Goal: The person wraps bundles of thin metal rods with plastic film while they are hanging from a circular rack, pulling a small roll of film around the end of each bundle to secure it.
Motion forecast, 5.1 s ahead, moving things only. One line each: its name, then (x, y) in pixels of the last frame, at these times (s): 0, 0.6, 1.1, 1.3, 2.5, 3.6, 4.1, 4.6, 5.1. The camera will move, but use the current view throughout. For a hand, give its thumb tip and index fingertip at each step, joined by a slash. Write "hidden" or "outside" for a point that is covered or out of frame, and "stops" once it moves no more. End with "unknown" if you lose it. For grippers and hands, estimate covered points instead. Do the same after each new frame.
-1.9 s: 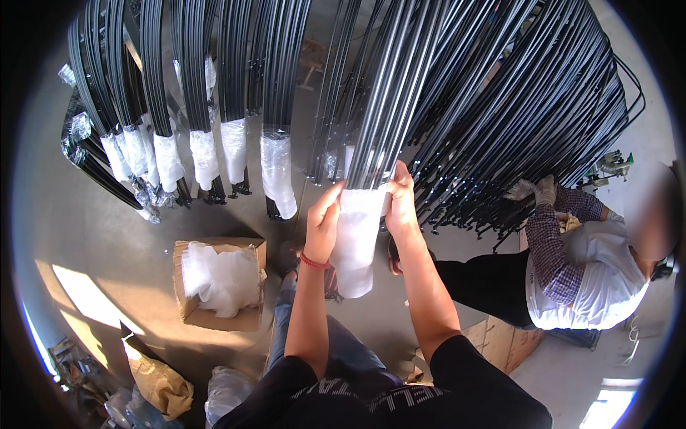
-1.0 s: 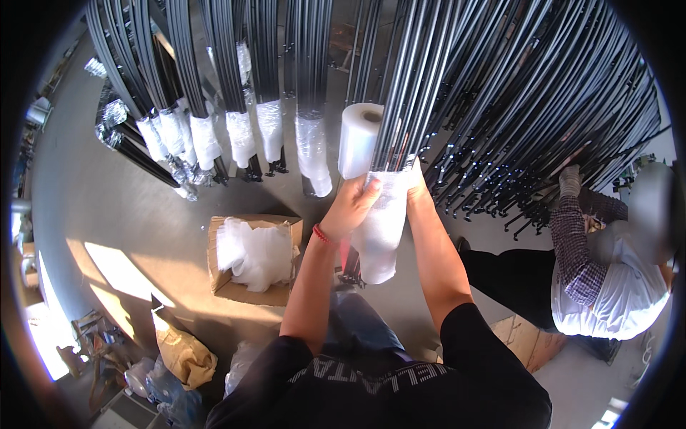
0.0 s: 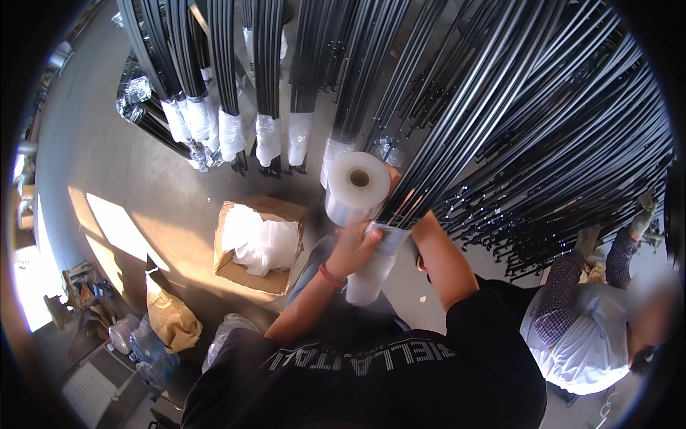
bundle of black metal rods with white foam-covered end: (450, 139) (441, 125) (440, 136) (435, 140) (410, 149) (396, 142) (394, 144) (391, 126) (360, 69)
roll of clear plastic film: (356, 188) (346, 198) (343, 212) (342, 217) (328, 216) (322, 218) (340, 227) (345, 249) (311, 254)
left hand: (380, 231)/(383, 236) (379, 228)/(376, 201) (364, 236)/(355, 211) (350, 232)/(336, 203) (330, 217)/(334, 193) (323, 250)/(322, 224) (338, 255)/(327, 196) (326, 276)/(327, 214) (284, 261)/(308, 216)
right hand: (414, 168)/(382, 142) (413, 179)/(378, 154) (406, 187)/(376, 162) (407, 185)/(377, 160) (388, 185)/(359, 167) (368, 214)/(364, 211) (372, 214)/(369, 214) (367, 216)/(366, 213) (359, 219)/(356, 217)

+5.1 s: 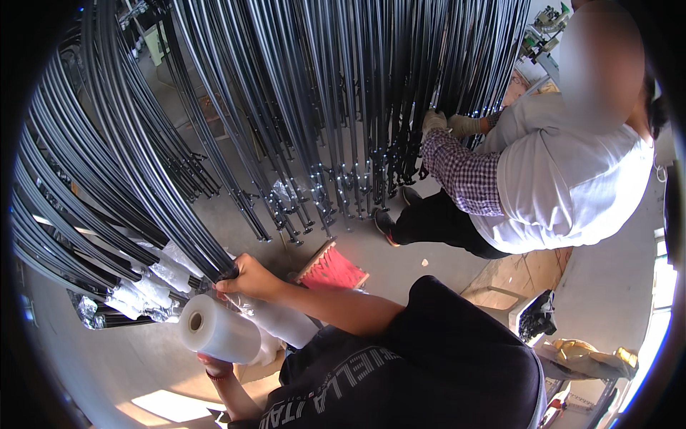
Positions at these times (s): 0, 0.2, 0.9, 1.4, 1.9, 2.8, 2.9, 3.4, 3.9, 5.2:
bundle of black metal rods with white foam-covered end: (150, 198) (147, 187) (141, 186) (204, 197) (207, 200) (206, 244) (204, 245) (208, 256) (208, 277) (195, 241)
roll of clear plastic film: (219, 330) (223, 331) (240, 317) (268, 296) (284, 281) (277, 248) (265, 254) (224, 312) (224, 334) (230, 348)
left hand: (195, 347)/(205, 308) (203, 353)/(205, 314) (226, 344)/(211, 306) (282, 320)/(248, 280) (242, 282)/(223, 270) (233, 276)/(251, 260) (231, 279)/(251, 266) (243, 292)/(257, 276) (228, 307)/(228, 274) (230, 374)/(218, 345)
right hand: (218, 287)/(219, 286) (216, 290)/(217, 289) (224, 290)/(219, 287) (299, 302)/(265, 253) (309, 282)/(271, 254) (274, 243)/(269, 233) (257, 251)/(254, 240) (228, 307)/(215, 289) (219, 319)/(201, 301) (255, 319)/(248, 309)

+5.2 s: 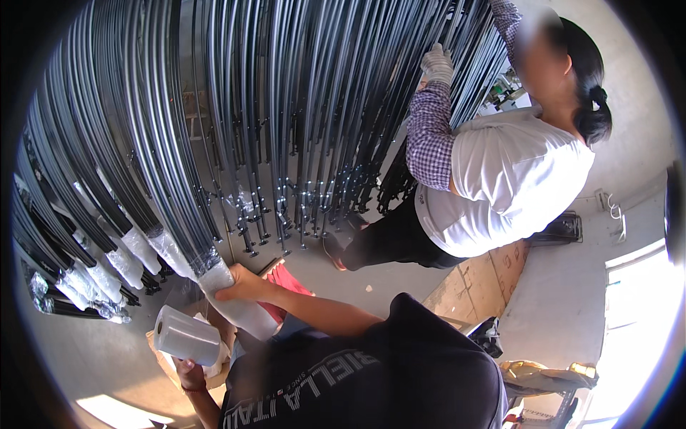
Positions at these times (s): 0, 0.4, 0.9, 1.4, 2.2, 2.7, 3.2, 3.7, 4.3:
bundle of black metal rods with white foam-covered end: (175, 198) (179, 220) (179, 220) (188, 236) (181, 233) (179, 228) (167, 243) (159, 237) (138, 237)
roll of clear plastic film: (188, 336) (210, 343) (243, 315) (279, 271) (193, 296) (184, 297) (179, 320) (183, 337) (156, 314)
left hand: (187, 363)/(174, 333) (228, 373)/(196, 329) (219, 332)/(201, 304) (220, 283)/(230, 264) (211, 289)/(205, 270) (196, 313)/(182, 285) (193, 340)/(175, 301) (177, 356)/(178, 317) (136, 331)/(153, 295)
right hand: (217, 300)/(210, 290) (235, 312)/(235, 282) (242, 342)/(237, 280) (285, 262)/(274, 250) (199, 284)/(191, 281) (195, 274)/(186, 271) (205, 304)/(187, 290) (202, 304)/(190, 296) (207, 303)/(181, 302)

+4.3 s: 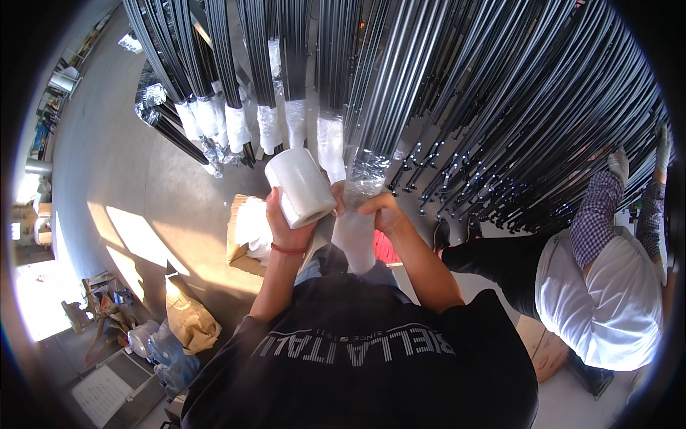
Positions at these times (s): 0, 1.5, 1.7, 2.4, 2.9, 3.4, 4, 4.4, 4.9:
bundle of black metal rods with white foam-covered end: (381, 118) (406, 112) (414, 107) (378, 99) (360, 77) (389, 50) outside outside (372, 116)
roll of clear plastic film: (299, 187) (274, 216) (280, 214) (319, 211) (320, 193) (350, 141) (393, 88) (372, 70) (375, 127)
left hand: (267, 188)/(306, 169) (247, 224)/(292, 191) (251, 222)/(292, 190) (293, 219)/(338, 194) (297, 205)/(336, 176) (332, 155)/(360, 124) (369, 103)/(415, 74) (347, 88)/(396, 57) (362, 138)/(380, 117)
right hand: (369, 211)/(338, 193) (345, 147)/(350, 188) (346, 168)/(353, 206) (349, 161)/(352, 151) (386, 1)/outside outside outside outside (391, 143)/(408, 117)

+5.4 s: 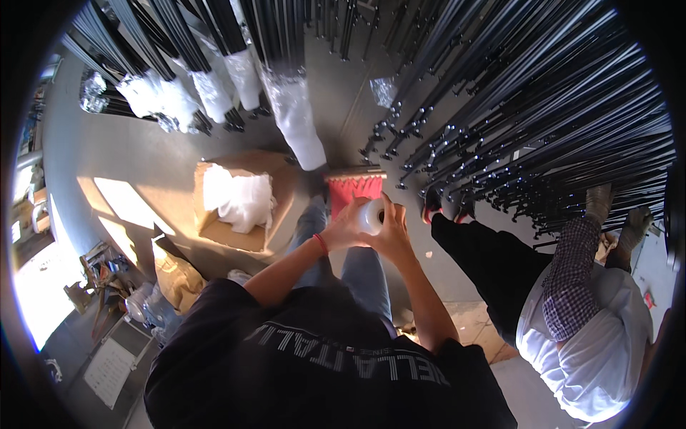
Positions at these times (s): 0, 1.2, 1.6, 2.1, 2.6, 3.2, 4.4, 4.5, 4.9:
roll of clear plastic film: (371, 217) (354, 198) (360, 203) stops
white foam sheet: hidden hidden hidden (250, 205) (270, 209) (394, 202) (395, 150) (395, 149) (405, 170)
bundle of bare black metal rods: hidden hidden hidden hidden (457, 80) (457, 80) (426, 8) (425, 13) (430, 20)
left hand: (371, 243)/(370, 200) (286, 208)/(287, 203) (243, 198)/(237, 195) (246, 197)/(244, 194) (284, 263)/(292, 263) (433, 40)/(436, 5) (400, 119)/(405, 81) (395, 125)/(400, 90) (421, 116)/(414, 104)
right hand: (364, 235)/(387, 193) (352, 205)/(354, 190) (333, 229)/(331, 220) (336, 240)/(333, 232) (308, 235)/(295, 230) (448, 222)/(450, 213) (433, 113)/(418, 98) (435, 114)/(417, 98) (451, 138)/(431, 117)

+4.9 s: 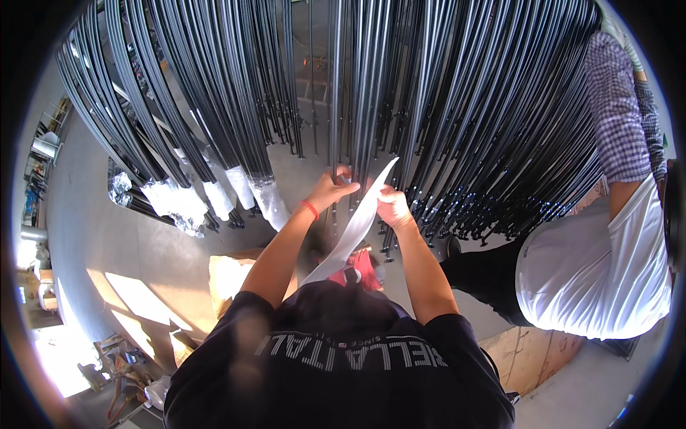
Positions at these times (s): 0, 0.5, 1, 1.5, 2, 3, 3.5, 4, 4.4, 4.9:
white foam sheet: (357, 227) (355, 228) (362, 233) (373, 236) (375, 239) (391, 249) (380, 249) (353, 239) (361, 202) (334, 234)
bundle of bare black metal rods: (352, 113) (352, 95) (351, 133) (363, 148) (364, 141) (375, 147) (359, 145) (360, 123) (361, 20) (360, 67)
left hand: (356, 186)/(352, 180) (356, 193)/(353, 188) (349, 205)/(348, 210) (360, 228)/(359, 230) (353, 216)/(357, 225) (362, 213)/(359, 219) (354, 229)/(359, 221) (361, 225)/(366, 215) (354, 214)/(359, 207) (341, 215)/(346, 211)
right hand: (381, 194)/(366, 185) (380, 197)/(365, 187) (382, 202)/(370, 195) (382, 200)/(370, 201) (385, 210)/(371, 210) (399, 212)/(395, 216) (393, 208)/(387, 211) (368, 212)/(363, 201) (399, 175)/(398, 162) (354, 185)/(347, 179)

